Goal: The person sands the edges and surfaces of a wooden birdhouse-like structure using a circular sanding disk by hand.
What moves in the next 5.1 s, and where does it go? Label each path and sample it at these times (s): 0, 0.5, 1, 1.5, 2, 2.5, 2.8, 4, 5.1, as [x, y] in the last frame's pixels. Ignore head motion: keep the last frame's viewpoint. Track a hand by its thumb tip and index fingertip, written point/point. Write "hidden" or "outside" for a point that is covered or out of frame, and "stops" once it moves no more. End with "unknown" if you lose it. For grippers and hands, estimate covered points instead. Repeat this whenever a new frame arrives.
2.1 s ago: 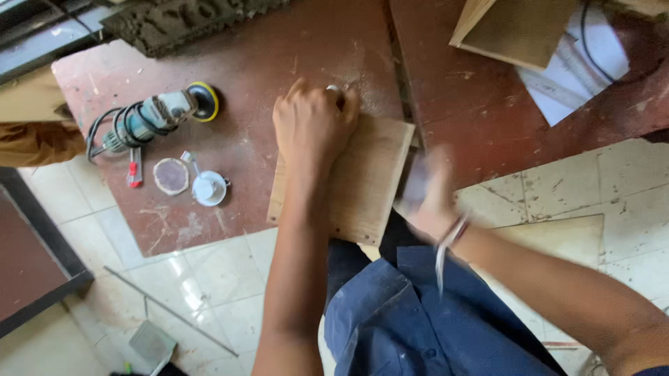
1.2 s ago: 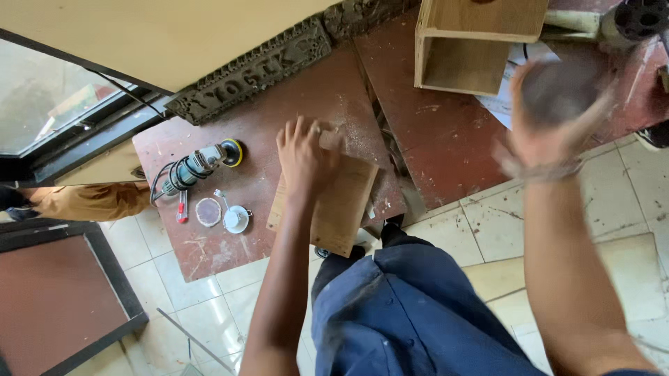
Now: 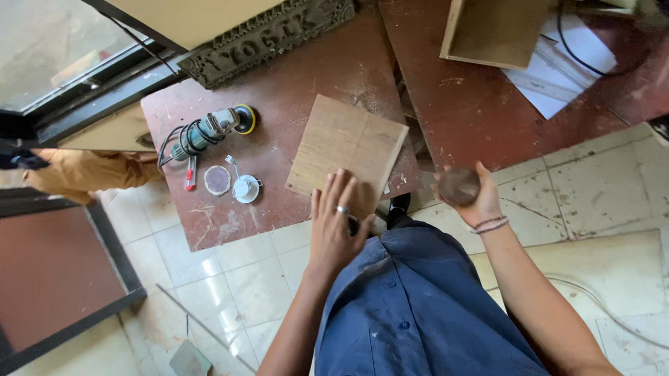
three-sided wooden birdhouse frame: [347, 155] [347, 155] [346, 158] [350, 154] [347, 166] [351, 163] [350, 164] [357, 167] [364, 171]
orange and black hand sanding disk: [458, 186] [396, 208] [425, 86] [362, 207] [412, 144] [444, 92] [386, 159] [418, 167] [429, 168]
left hand: [372, 218]/[355, 178] [341, 136]/[297, 106] [339, 143]/[306, 121] [336, 138]/[307, 117] [343, 145]/[318, 124] [341, 141]/[317, 119] [342, 144]/[316, 120] [343, 140]/[320, 123] [350, 143]/[327, 120]
right hand: [473, 162]/[454, 168] [380, 200]/[406, 180] [410, 79]/[423, 72] [347, 208]/[351, 189] [404, 129]/[405, 139] [441, 73]/[440, 58] [380, 139]/[382, 127] [422, 151]/[413, 147] [445, 152]/[430, 142]

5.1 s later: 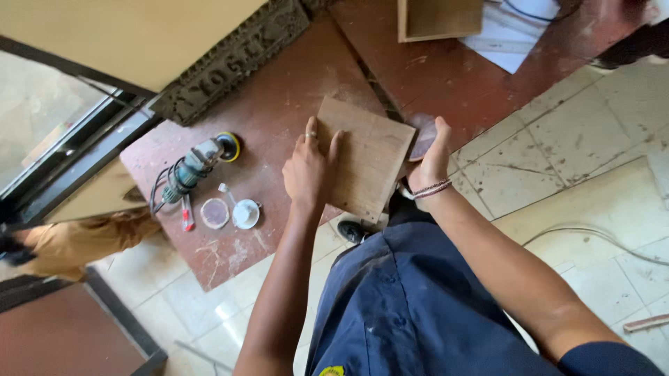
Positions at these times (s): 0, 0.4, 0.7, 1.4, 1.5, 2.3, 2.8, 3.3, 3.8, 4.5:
three-sided wooden birdhouse frame: [361, 159] [354, 156] [355, 155] [351, 146] [352, 146] [346, 143] [349, 142] [348, 144] [345, 145] [310, 149]
orange and black hand sanding disk: [421, 139] [416, 139] [419, 140] [412, 154] [411, 137] [401, 103] [398, 162] [407, 81] [476, 156] [522, 170]
left hand: [340, 134]/[312, 120] [336, 133]/[308, 121] [336, 133]/[309, 121] [326, 125]/[302, 117] [324, 126]/[302, 118] [311, 127]/[292, 127] [313, 127]/[294, 126] [312, 127]/[291, 126] [390, 163]/[353, 123] [291, 158]/[291, 129]
right hand: [433, 119]/[415, 115] [430, 118]/[417, 117] [431, 109]/[415, 115] [423, 131]/[409, 138] [425, 114]/[411, 121] [410, 81]/[400, 91] [400, 134]/[391, 140] [397, 59]/[401, 59] [487, 134]/[476, 138] [533, 149]/[516, 162]

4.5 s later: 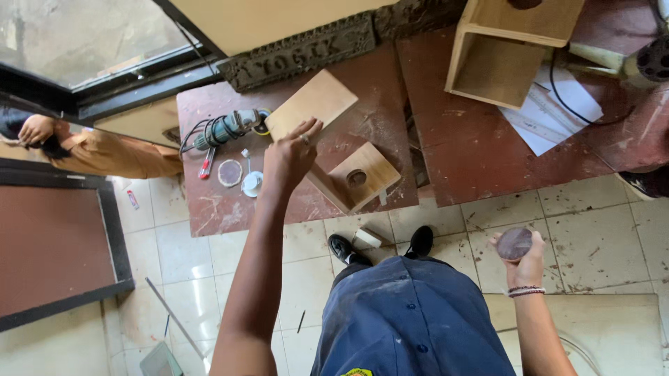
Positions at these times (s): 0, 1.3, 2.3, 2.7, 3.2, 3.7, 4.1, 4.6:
three-sided wooden birdhouse frame: [332, 146] [352, 170] [358, 166] [348, 170] [354, 179] stops
orange and black hand sanding disk: [514, 243] [404, 208] [387, 135] [398, 199] [392, 142] [391, 135] [394, 171] [390, 153]
left hand: [314, 147]/[323, 123] [345, 216]/[340, 218] [344, 128]/[325, 138] [360, 121]/[343, 135] [369, 130]/[351, 149] [368, 126]/[350, 144] stops
right hand: [531, 229]/[512, 235] [413, 192]/[396, 185] [391, 124]/[387, 121] [400, 185]/[402, 176] [397, 126]/[393, 122] [401, 122]/[400, 115] [400, 156]/[401, 149] [398, 139]/[398, 136]

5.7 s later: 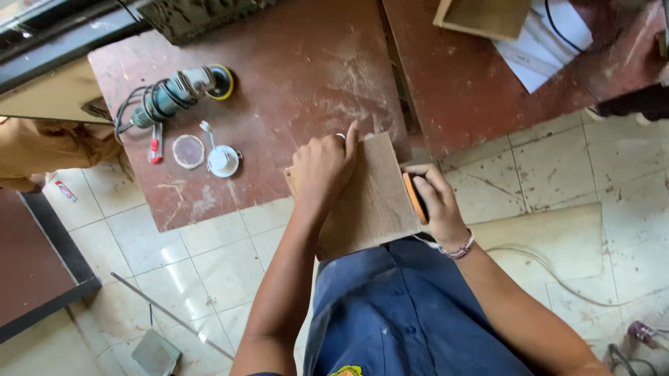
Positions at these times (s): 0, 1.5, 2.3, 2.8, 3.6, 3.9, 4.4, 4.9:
three-sided wooden birdhouse frame: [355, 196] [343, 195] [328, 175] [350, 163] [349, 157] stops
orange and black hand sanding disk: [416, 197] [365, 202] [337, 208] [424, 134] [390, 167] [393, 148] [372, 178] [402, 149]
left hand: [353, 128]/[340, 158] [360, 225]/[335, 221] [362, 205]/[334, 181] [382, 194]/[361, 164] [385, 195]/[368, 175] [392, 191]/[368, 176] [395, 182]/[366, 158] [377, 183]/[353, 166]
right hand: [419, 174]/[405, 167] [349, 197]/[350, 183] [321, 202]/[314, 185] [427, 113]/[421, 114] [374, 176]/[374, 170] [385, 136]/[389, 143] [341, 165]/[352, 181] [398, 136]/[379, 148]

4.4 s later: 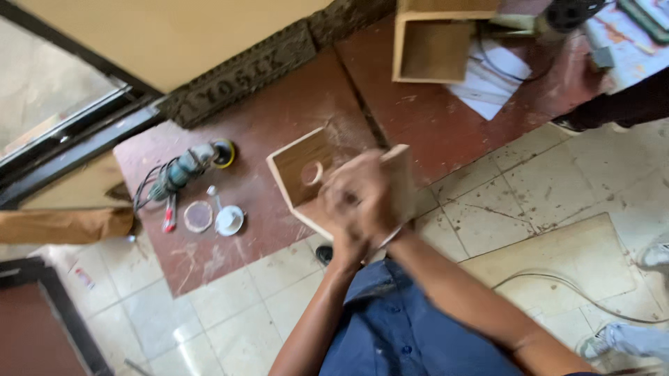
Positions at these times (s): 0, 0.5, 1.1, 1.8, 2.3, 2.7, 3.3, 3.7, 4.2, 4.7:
orange and black hand sanding disk: [343, 196] [363, 171] [339, 199] [370, 157] [345, 185] [338, 204] [367, 162] [341, 203] [379, 168] [331, 208]
left hand: [374, 206]/[347, 190] [362, 212]/[339, 200] [355, 217]/[309, 173] [359, 193]/[336, 188] [361, 216]/[333, 186] [359, 203]/[339, 180] [359, 204]/[338, 201] [354, 211]/[344, 216] [353, 212]/[343, 205] [354, 212]/[334, 201]
right hand: [315, 189]/[327, 202] [357, 161]/[345, 173] [327, 189]/[325, 189] [355, 148]/[359, 152] [348, 155]/[348, 164] [325, 192]/[319, 187] [356, 149]/[355, 159] [326, 194]/[334, 208] [378, 150]/[373, 149] [317, 193]/[317, 193]

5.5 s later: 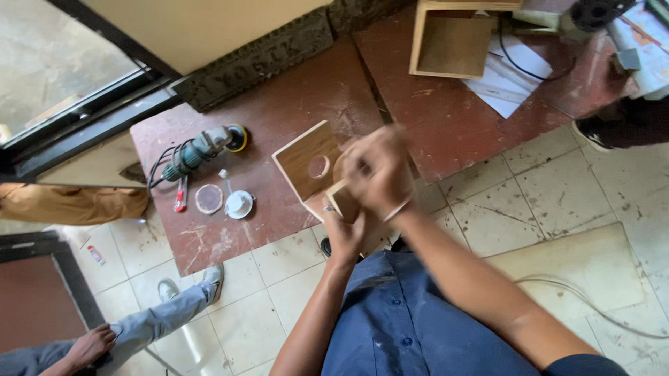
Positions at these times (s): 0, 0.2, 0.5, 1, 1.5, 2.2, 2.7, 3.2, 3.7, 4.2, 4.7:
three-sided wooden birdhouse frame: [337, 186] [336, 190] [334, 188] [331, 191] [336, 188] [353, 190] [317, 193] [308, 199] [314, 193] [344, 176] [374, 162]
orange and black hand sanding disk: [359, 169] [380, 151] [421, 150] [377, 148] [389, 134] [426, 158] [423, 200] [379, 228] [386, 221] [427, 214] [427, 173]
left hand: [360, 206]/[345, 199] [355, 202]/[337, 195] [338, 201]/[319, 193] [331, 211]/[310, 202] [347, 203]/[329, 190] [365, 224]/[350, 203] [267, 199]/[282, 194] [273, 188]/[273, 193] [297, 187]/[286, 171] [329, 173]/[338, 155] [380, 170]/[372, 144]
right hand: [344, 157]/[348, 165] [366, 144]/[366, 140] [418, 132]/[416, 136] [373, 132]/[378, 134] [386, 110]/[393, 121] [418, 149]/[420, 146] [415, 182]/[408, 184] [360, 216]/[363, 216] [373, 207]/[375, 214] [426, 192]/[424, 182] [421, 148]/[421, 147]

